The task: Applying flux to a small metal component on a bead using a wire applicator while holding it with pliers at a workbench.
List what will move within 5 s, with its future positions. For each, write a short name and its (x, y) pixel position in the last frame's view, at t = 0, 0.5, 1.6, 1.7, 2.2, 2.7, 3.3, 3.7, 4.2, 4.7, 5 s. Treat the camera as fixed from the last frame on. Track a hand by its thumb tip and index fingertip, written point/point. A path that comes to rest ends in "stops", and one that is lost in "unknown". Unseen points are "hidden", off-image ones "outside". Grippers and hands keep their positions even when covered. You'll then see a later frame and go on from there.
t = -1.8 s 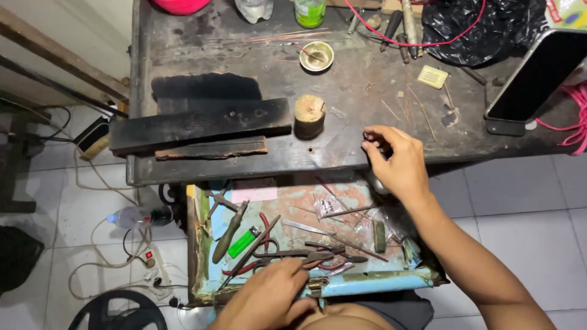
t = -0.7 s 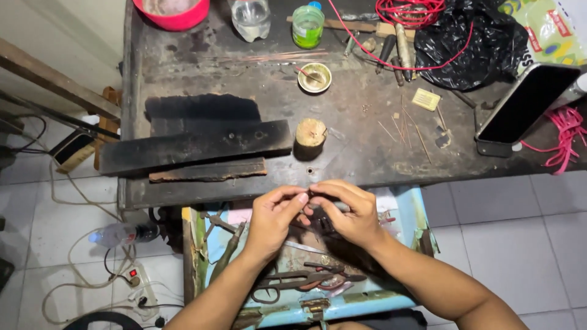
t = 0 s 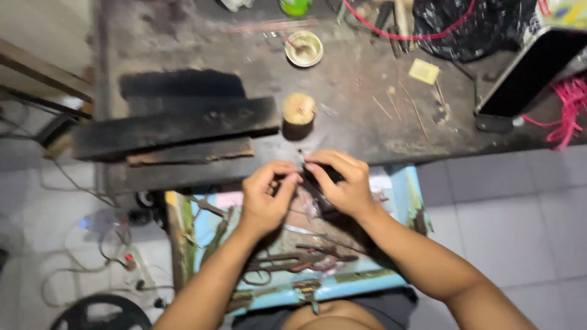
small copper filigree bead: (302, 165) (308, 154) hidden hidden (302, 171) (305, 176) (303, 179) (304, 180) (306, 185) stops
left hand: (296, 175)/(296, 173) (290, 167)/(294, 164) (294, 172)/(295, 170) (293, 173)/(294, 170) (293, 179)/(296, 168) (300, 186)/(303, 176) (302, 179)/(306, 177) (304, 184)/(307, 178) (301, 186)/(305, 180) (300, 190)/(300, 180) (297, 189)/(295, 183)
right hand: (310, 161)/(306, 161) (311, 155)/(311, 152) (483, 92)/(485, 92) (442, 98)/(444, 96) (314, 171)/(314, 165) (309, 177)/(309, 173) (302, 178)/(304, 177) (305, 180)/(305, 178) (308, 188)/(309, 180) (315, 190)/(316, 184) (316, 195)/(318, 183)

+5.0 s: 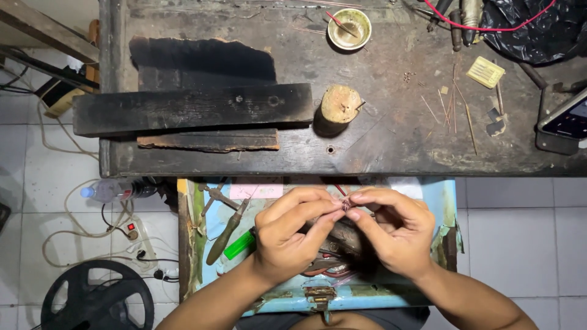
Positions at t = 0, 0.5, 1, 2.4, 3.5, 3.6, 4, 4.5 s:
small copper filigree bead: (347, 205) (345, 213) (346, 220) (375, 202) (385, 191) (386, 188) (392, 198) (392, 197)
left hand: (337, 211)/(336, 204) (340, 219)/(336, 214) (342, 227)/(336, 222) (365, 207)/(372, 196) (371, 198)/(392, 179) (377, 206)/(376, 165) (372, 196)/(392, 187) (376, 193)/(394, 184)
right hand: (350, 212)/(355, 199) (351, 220)/(361, 210) (354, 224)/(372, 220) (380, 208)/(385, 201) (385, 188)/(401, 191) (387, 188)/(402, 188) (393, 194)/(407, 193) (392, 181)/(407, 192)

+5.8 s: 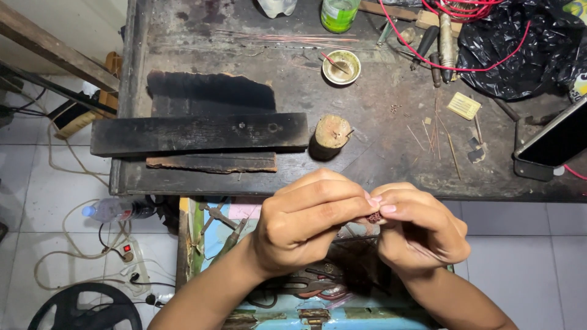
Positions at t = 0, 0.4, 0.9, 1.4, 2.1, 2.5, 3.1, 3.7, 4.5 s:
small copper filigree bead: (374, 216) (373, 218) (371, 217) (374, 216) (382, 219) (384, 217) (392, 231) (390, 224) (388, 219)
left hand: (347, 209)/(372, 202) (346, 209)/(372, 203) (344, 209)/(370, 205) (355, 211)/(373, 204) (367, 216)/(382, 204) (370, 220)/(376, 208) (353, 235)/(386, 221) (354, 244)/(383, 212) (370, 220)/(379, 210)
right hand: (388, 198)/(387, 209) (391, 199)/(386, 211) (392, 211)/(386, 212) (392, 201)/(389, 210) (388, 216)/(396, 215) (387, 211)/(400, 212) (390, 217)/(405, 225) (386, 207)/(401, 219) (385, 213)/(398, 212)

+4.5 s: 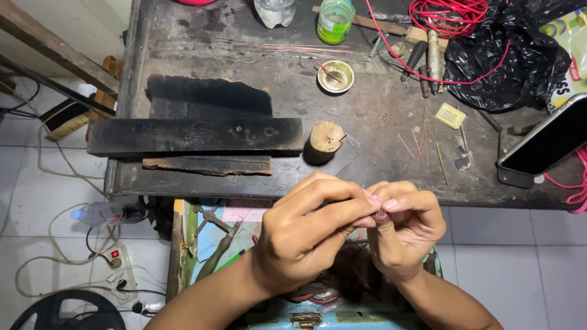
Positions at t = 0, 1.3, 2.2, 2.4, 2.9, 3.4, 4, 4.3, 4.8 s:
small copper filigree bead: (381, 215) (384, 222) (381, 220) (382, 217) (379, 217) (376, 211) (390, 178) (386, 176) (389, 169)
left hand: (364, 214)/(373, 204) (369, 227)/(380, 208) (352, 219)/(378, 210) (356, 218)/(376, 208) (369, 210)/(377, 203) (372, 218)/(375, 200) (258, 266)/(263, 252) (292, 292)/(287, 286) (226, 259)/(225, 245)
right hand: (378, 212)/(390, 210) (381, 219)/(393, 219) (380, 213)/(388, 215) (382, 214)/(388, 212) (382, 217)/(400, 209) (375, 210)/(385, 210) (390, 178)/(403, 176) (387, 172)/(400, 173) (383, 164)/(404, 173)

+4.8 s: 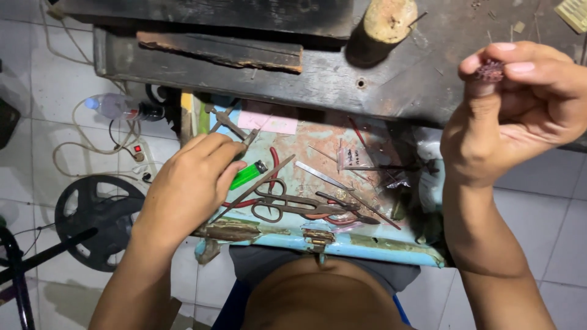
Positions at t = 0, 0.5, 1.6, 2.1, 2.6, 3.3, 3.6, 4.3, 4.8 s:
small copper filigree bead: (490, 71) (492, 68) (479, 105) (477, 103) (478, 105) (475, 123) (477, 122) (471, 127) (469, 130)
red-handled needle-nose pliers: (261, 186) (261, 186) (275, 178) (284, 188) (309, 152) (437, 149) (437, 135) (442, 133) (446, 133)
dark metal shears with loop handles: (295, 205) (309, 207) (330, 162) (330, 162) (330, 162) hidden hidden hidden hidden
left hand: (240, 167)/(240, 152) (277, 204)/(289, 206) (249, 211)/(276, 200) (270, 200)/(293, 198) (304, 127)/(322, 145) (398, 168)/(455, 152) (392, 163)/(452, 128) (401, 154)/(419, 152) (397, 150)/(406, 157)
right hand: (484, 62)/(514, 79) (493, 62)/(537, 68) (478, 96)/(530, 102) (476, 101)/(531, 104) (474, 105)/(526, 106) (475, 122)/(496, 125) (476, 113)/(501, 125) (472, 110)/(492, 128) (472, 117)/(488, 133)

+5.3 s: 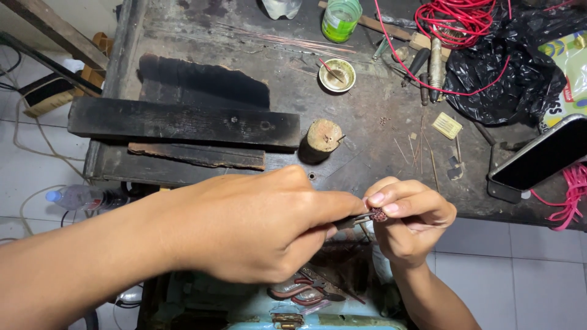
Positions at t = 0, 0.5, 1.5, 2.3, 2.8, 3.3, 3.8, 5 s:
small copper filigree bead: (379, 215) (378, 216) (380, 216) (390, 212) (402, 206) (387, 217) (381, 211) (379, 202)
red-handled needle-nose pliers: (347, 222) (347, 224) (348, 223) (342, 218) (348, 215) (346, 208) (349, 208) (354, 206)
left hand: (322, 233)/(345, 232) (320, 233)/(353, 227) (326, 232)/(362, 226) (318, 228)/(326, 223) (344, 224)/(365, 214) (385, 235)/(371, 212) (380, 223)/(376, 211) (376, 213)/(380, 203)
right hand: (375, 206)/(390, 214) (376, 208)/(391, 216) (377, 209)/(391, 215) (385, 207)/(405, 214) (405, 205)/(441, 205) (392, 224)/(444, 215) (386, 217)/(442, 205) (381, 210)/(414, 201)

